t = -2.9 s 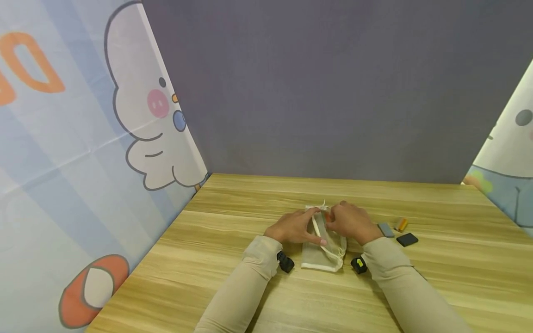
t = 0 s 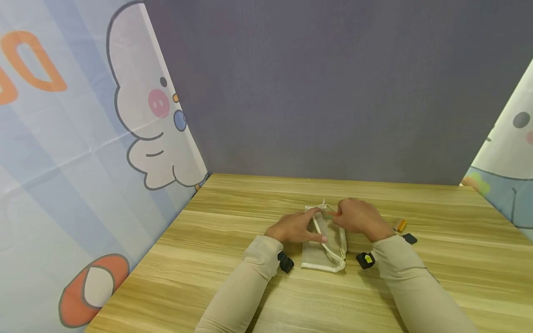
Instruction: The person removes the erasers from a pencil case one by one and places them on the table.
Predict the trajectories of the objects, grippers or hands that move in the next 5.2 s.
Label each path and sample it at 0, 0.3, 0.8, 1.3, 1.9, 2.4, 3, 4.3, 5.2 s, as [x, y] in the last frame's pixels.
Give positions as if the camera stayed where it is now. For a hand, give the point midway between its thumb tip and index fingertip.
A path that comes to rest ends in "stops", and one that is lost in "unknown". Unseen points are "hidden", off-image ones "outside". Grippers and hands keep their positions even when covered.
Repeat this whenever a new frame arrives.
orange and green eraser: [331, 215] [331, 213] [332, 210] [333, 210] [340, 211] [345, 210] [348, 211] [365, 215] [371, 217]
right hand: [341, 225] [341, 223] [342, 218] [343, 218] [349, 218] [351, 216] [357, 217] [373, 222] [376, 225]

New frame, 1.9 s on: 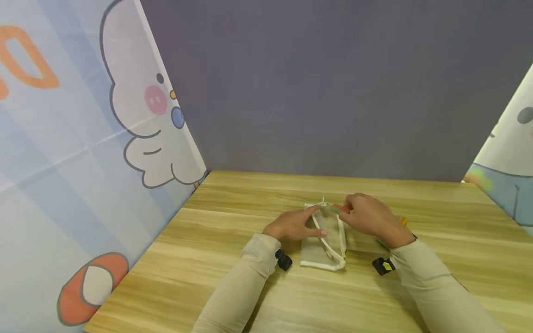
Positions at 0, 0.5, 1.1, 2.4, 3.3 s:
orange and green eraser: [339, 209] [344, 208] [347, 209] [364, 213] [371, 216]
right hand: [348, 216] [351, 214] [357, 215] [372, 220] [375, 224]

